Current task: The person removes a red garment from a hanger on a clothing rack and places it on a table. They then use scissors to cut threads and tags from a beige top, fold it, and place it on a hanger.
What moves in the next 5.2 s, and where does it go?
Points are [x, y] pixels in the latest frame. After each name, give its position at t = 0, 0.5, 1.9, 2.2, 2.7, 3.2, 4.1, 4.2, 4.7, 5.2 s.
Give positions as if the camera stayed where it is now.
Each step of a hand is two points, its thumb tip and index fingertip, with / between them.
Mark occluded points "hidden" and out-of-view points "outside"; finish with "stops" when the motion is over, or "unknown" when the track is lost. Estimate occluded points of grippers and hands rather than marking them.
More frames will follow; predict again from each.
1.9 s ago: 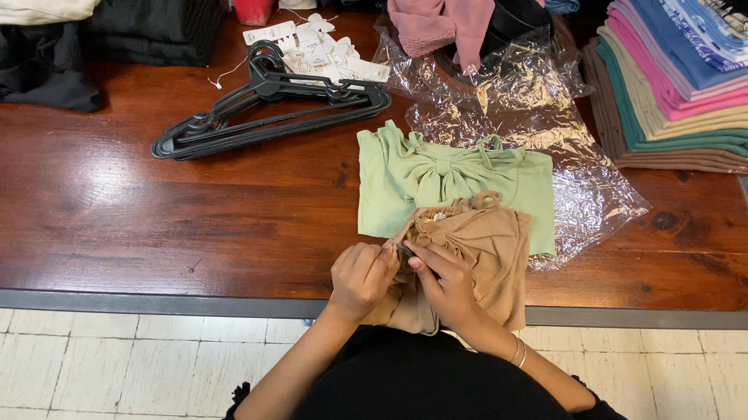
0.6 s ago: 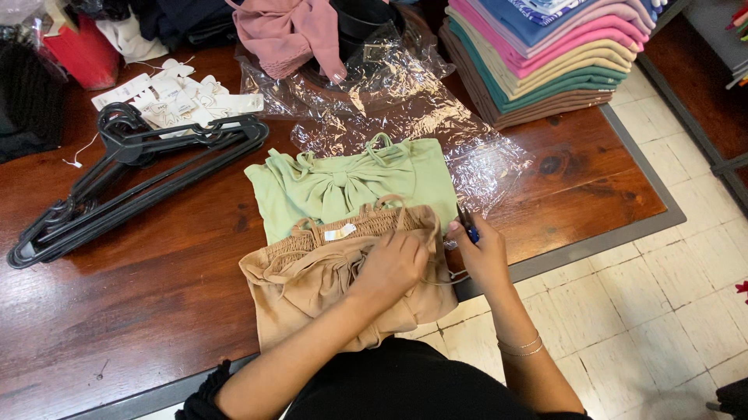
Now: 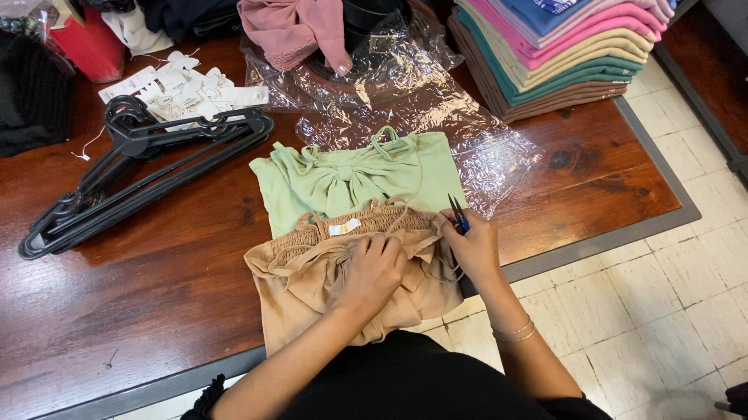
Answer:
beige bow top: [348, 278] [348, 280] [350, 279] [356, 283] [356, 283] [357, 293] [334, 290] [335, 288] stops
blue thread snips: [459, 217] [460, 221] [469, 236] [502, 204] [449, 202] [448, 246] [426, 260] [430, 261] [453, 242] [436, 252]
left hand: [402, 257]/[397, 254] [424, 246]/[415, 235] [411, 224]/[411, 226] [315, 280]/[321, 282] [208, 353]/[213, 340] [428, 245]/[433, 221] [407, 227]/[409, 230] [411, 230]/[410, 230] [423, 247]/[420, 235] [418, 246]/[415, 242]
right hand: [441, 222]/[442, 214] [443, 230]/[443, 221] [447, 225]/[442, 231] [494, 204]/[498, 188] [427, 209]/[434, 186] [432, 232]/[433, 228] [412, 247]/[413, 237] [417, 252]/[414, 235] [427, 251]/[423, 240] [426, 246]/[423, 238]

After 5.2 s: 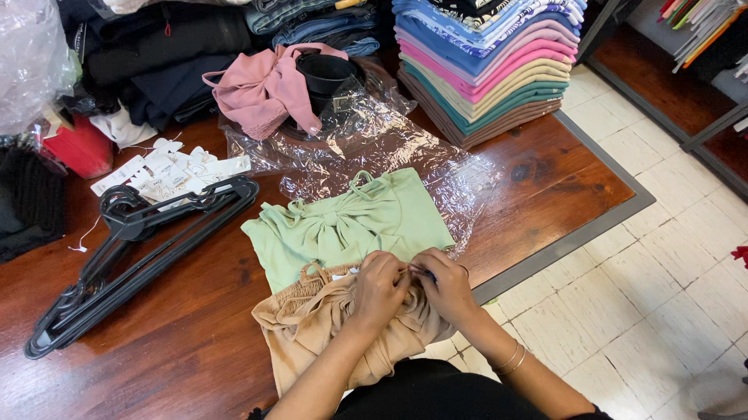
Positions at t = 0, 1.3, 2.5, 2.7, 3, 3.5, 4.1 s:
beige bow top: [339, 324] [344, 322] [345, 324] [346, 325] [359, 329] [356, 331] [339, 333]
blue thread snips: [425, 274] [418, 263] [424, 259] [456, 231] [471, 207] [471, 213] [471, 213]
left hand: [409, 272]/[406, 269] [405, 267]/[402, 262] [409, 266]/[403, 261] [404, 261]/[400, 253] [373, 256]/[377, 254] [306, 343]/[292, 320] [267, 309]/[274, 299]
right hand: [416, 271]/[412, 264] [422, 262]/[411, 257] [427, 259]/[419, 253] [452, 229]/[449, 214] [462, 232]/[466, 203] [413, 280]/[398, 255] [381, 244]/[378, 241]

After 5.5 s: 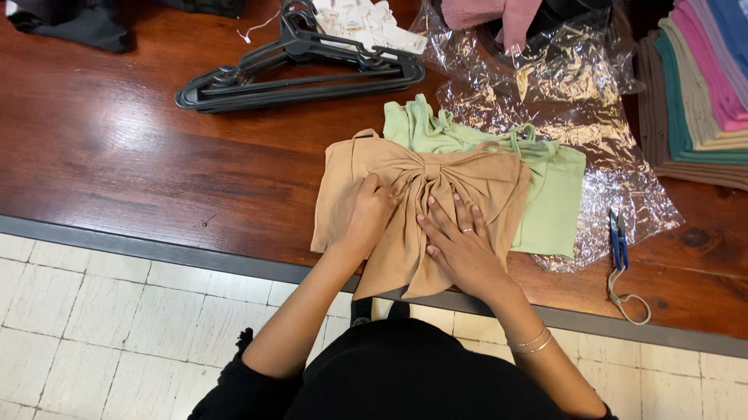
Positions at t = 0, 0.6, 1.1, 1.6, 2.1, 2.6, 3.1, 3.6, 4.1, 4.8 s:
beige bow top: [418, 212] [413, 215] [413, 215] [413, 215] [413, 215] [412, 216] [410, 225] [408, 227] [407, 239] [410, 234]
black plastic hanger: [300, 64] [300, 64] [300, 64] [311, 68] [451, 79] [617, 130] [604, 118] [565, 105] [548, 117] [502, 98]
left hand: [394, 200]/[389, 197] [353, 230]/[349, 212] [288, 125]/[270, 95] [268, 110]/[247, 55] [365, 121]/[378, 103] [379, 144]/[368, 143] [374, 149]/[366, 153] [370, 147]/[358, 154] [388, 144]/[384, 140] [391, 122]/[386, 104]
right hand: [429, 247]/[418, 217] [391, 243]/[375, 214] [366, 128]/[364, 99] [388, 94]/[382, 55] [497, 165]/[543, 86] [504, 197]/[531, 135] [505, 136]/[541, 103] [471, 125]/[493, 96] [467, 129]/[480, 104] [399, 132]/[403, 110]

